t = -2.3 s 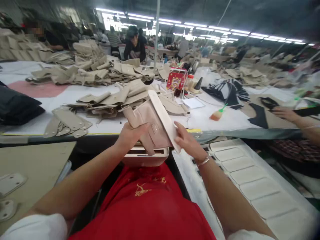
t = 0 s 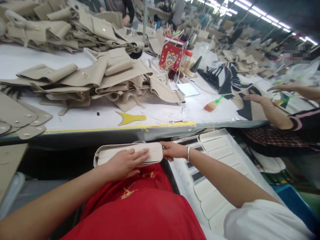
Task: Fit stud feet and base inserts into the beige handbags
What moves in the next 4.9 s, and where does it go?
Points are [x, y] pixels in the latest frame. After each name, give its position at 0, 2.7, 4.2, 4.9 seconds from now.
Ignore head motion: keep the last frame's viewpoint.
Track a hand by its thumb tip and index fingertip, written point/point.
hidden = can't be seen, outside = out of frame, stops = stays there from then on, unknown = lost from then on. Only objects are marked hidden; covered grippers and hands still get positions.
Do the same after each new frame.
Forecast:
beige handbag: [129, 149] [130, 148] [133, 147] [134, 146]
left hand: [138, 170]/[148, 156] [101, 155]/[97, 164] [98, 151]/[96, 159] [98, 153]/[96, 160]

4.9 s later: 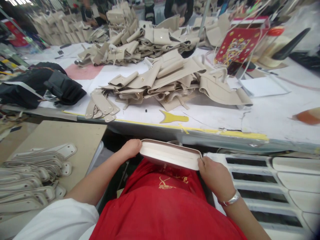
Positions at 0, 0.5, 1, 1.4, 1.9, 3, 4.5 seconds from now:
cream base insert with attached divider: [170, 155] [170, 156] [171, 155] [170, 157] [170, 155] [165, 153] [164, 152]
left hand: [141, 143]/[140, 149] [144, 145]/[139, 150] [144, 146]/[139, 149] [144, 146]/[138, 150] [142, 143]/[139, 150] [188, 175]/[194, 167] [185, 172]/[191, 165]

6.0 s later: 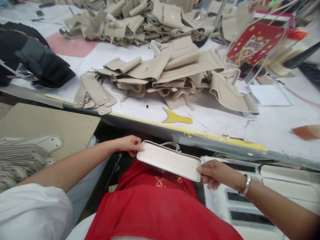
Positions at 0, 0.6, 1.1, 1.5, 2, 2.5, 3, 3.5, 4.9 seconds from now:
cream base insert with attached divider: [169, 161] [171, 160] [173, 164] [174, 166] [171, 163] [167, 161] [167, 160] [174, 163] [171, 158]
beige handbag: [170, 152] [172, 152] [174, 157] [175, 159] [170, 170] [166, 169] [165, 168] [173, 171] [176, 169]
left hand: [146, 150]/[138, 148] [161, 149]/[162, 142] [181, 156]/[186, 158] [176, 158]/[183, 157] [168, 154]/[175, 155] [150, 147]/[160, 148] [143, 145]/[148, 145] [162, 159]/[166, 155] [175, 172]/[173, 172]
right hand: [195, 169]/[204, 178] [203, 164]/[205, 160] [198, 161]/[194, 160] [195, 162]/[196, 163] [182, 157]/[189, 155] [161, 150]/[168, 147] [148, 146]/[153, 143] [187, 161]/[188, 160] [192, 176]/[201, 179]

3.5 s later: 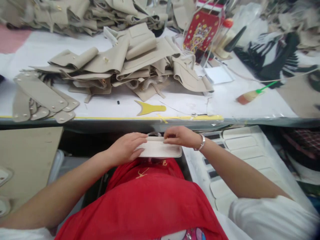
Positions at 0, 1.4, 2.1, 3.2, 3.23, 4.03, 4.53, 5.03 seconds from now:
cream base insert with attached divider: [155, 149] [150, 145] [149, 147] [152, 149] stops
left hand: [143, 148]/[146, 144] [158, 156]/[157, 157] [155, 155]/[152, 157] [143, 152]/[141, 155] [143, 152]/[140, 155] [122, 150]/[122, 153] [120, 151]/[119, 154] [126, 151]/[133, 140]
right hand: [166, 144]/[167, 142] [174, 155]/[181, 155] [169, 155]/[165, 161] [153, 152]/[150, 158] [152, 152]/[150, 158] [138, 152]/[134, 157] [125, 151]/[120, 157] [129, 162]/[130, 166]

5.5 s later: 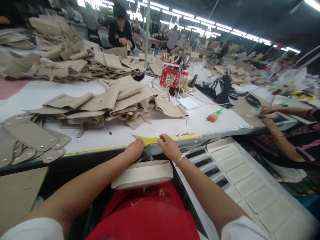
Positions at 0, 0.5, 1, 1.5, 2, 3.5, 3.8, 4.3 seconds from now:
cream base insert with attached divider: [143, 173] [143, 173] [145, 177] [144, 178] [142, 180] [132, 172] stops
beige handbag: [143, 182] [143, 182] [146, 187] [144, 188] [142, 192] [132, 169] stops
yellow forked plastic tool: [147, 141] [161, 141] [169, 166] [172, 167] [174, 167] [185, 159] [190, 180] [180, 181]
left hand: [140, 147]/[143, 141] [161, 146]/[163, 142] [172, 151]/[170, 160] [165, 150]/[167, 157] [169, 158]/[165, 166] [172, 184]/[168, 162] [171, 181]/[168, 161] [172, 175]/[171, 157]
right hand: [157, 140]/[157, 137] [163, 138]/[166, 145] [173, 157]/[177, 164] [168, 153]/[172, 160] [167, 155]/[171, 160] [184, 150]/[187, 160] [190, 177]/[190, 181] [179, 174]/[181, 179]

